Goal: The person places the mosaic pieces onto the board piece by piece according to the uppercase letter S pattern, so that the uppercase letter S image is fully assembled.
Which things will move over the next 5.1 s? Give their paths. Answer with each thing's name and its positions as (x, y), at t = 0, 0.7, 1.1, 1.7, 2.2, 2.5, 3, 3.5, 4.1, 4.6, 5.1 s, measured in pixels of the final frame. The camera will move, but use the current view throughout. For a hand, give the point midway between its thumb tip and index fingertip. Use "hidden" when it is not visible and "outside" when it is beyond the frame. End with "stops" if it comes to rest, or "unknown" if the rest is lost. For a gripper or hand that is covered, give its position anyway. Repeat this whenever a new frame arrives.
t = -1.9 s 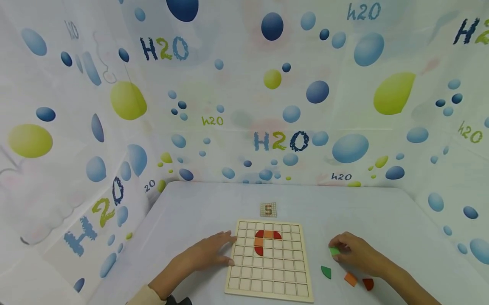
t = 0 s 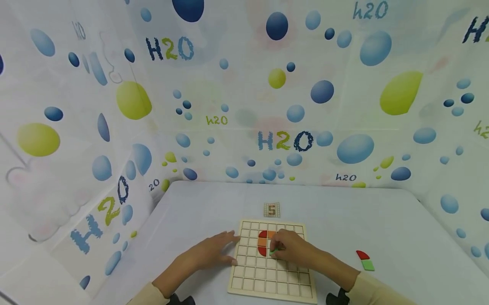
red quarter-circle tile: (363, 255) (363, 255) (363, 255) (363, 255) (363, 255) (363, 255) (359, 250) (360, 248) (360, 247) (351, 246) (322, 241)
right hand: (265, 254) (264, 256) (264, 257) (293, 241) (338, 231) (351, 241) (350, 244) (348, 247) (350, 249) (341, 247) (313, 244)

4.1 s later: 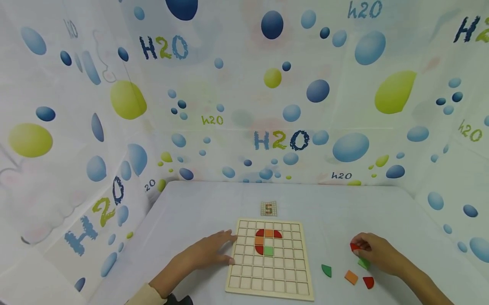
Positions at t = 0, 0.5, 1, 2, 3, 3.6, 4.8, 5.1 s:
red quarter-circle tile: (355, 247) (346, 246) (318, 241) (279, 249) stops
right hand: (346, 249) (337, 247) (309, 244) (272, 252) (269, 257) (274, 254) (353, 257) (353, 259)

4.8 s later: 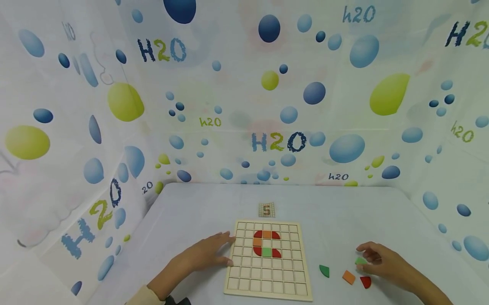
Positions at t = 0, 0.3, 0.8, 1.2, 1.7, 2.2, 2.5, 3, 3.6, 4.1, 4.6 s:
light green square tile: (361, 262) (361, 260) (363, 261) (360, 258) (331, 248) (292, 254) (279, 261) stops
right hand: (351, 258) (351, 260) (355, 262) (352, 258) (324, 250) (285, 256) (271, 263) (270, 265) (269, 267) (298, 254) (343, 256)

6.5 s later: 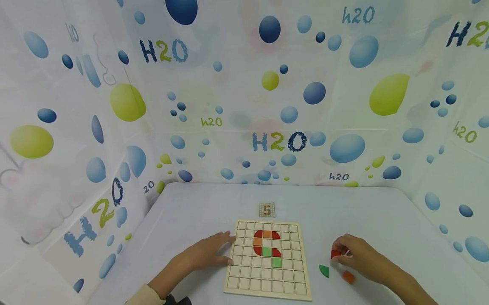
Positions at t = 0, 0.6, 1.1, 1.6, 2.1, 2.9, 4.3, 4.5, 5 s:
red quarter-circle tile: (335, 254) (285, 264) (277, 270) stops
right hand: (326, 258) (278, 268) (270, 275) (269, 278) (270, 277) (293, 262) (339, 274) stops

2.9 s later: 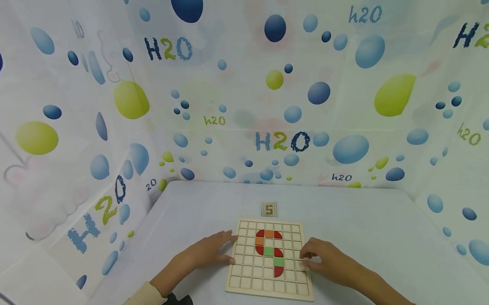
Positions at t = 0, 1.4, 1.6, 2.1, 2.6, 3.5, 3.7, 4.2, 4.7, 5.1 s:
orange square tile: hidden (351, 275) (350, 275) (349, 275) (333, 259) (273, 261) (269, 264) (267, 270) stops
right hand: (295, 262) (342, 275) (341, 275) (339, 276) (323, 260) (265, 261) (261, 268) (259, 276) (259, 278) (263, 274)

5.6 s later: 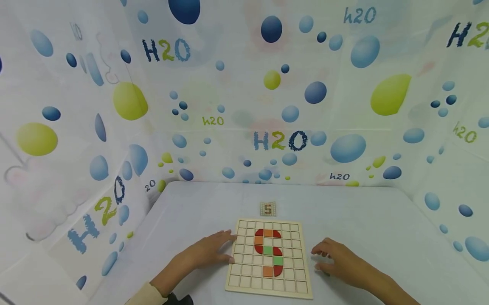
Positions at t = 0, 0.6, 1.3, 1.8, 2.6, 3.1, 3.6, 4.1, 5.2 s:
dark green quarter-circle tile: (325, 267) (325, 267) (322, 267) (308, 259) (259, 265) (259, 268) stops
right hand: (306, 263) (319, 271) (313, 271) (298, 263) (251, 269) (248, 274) stops

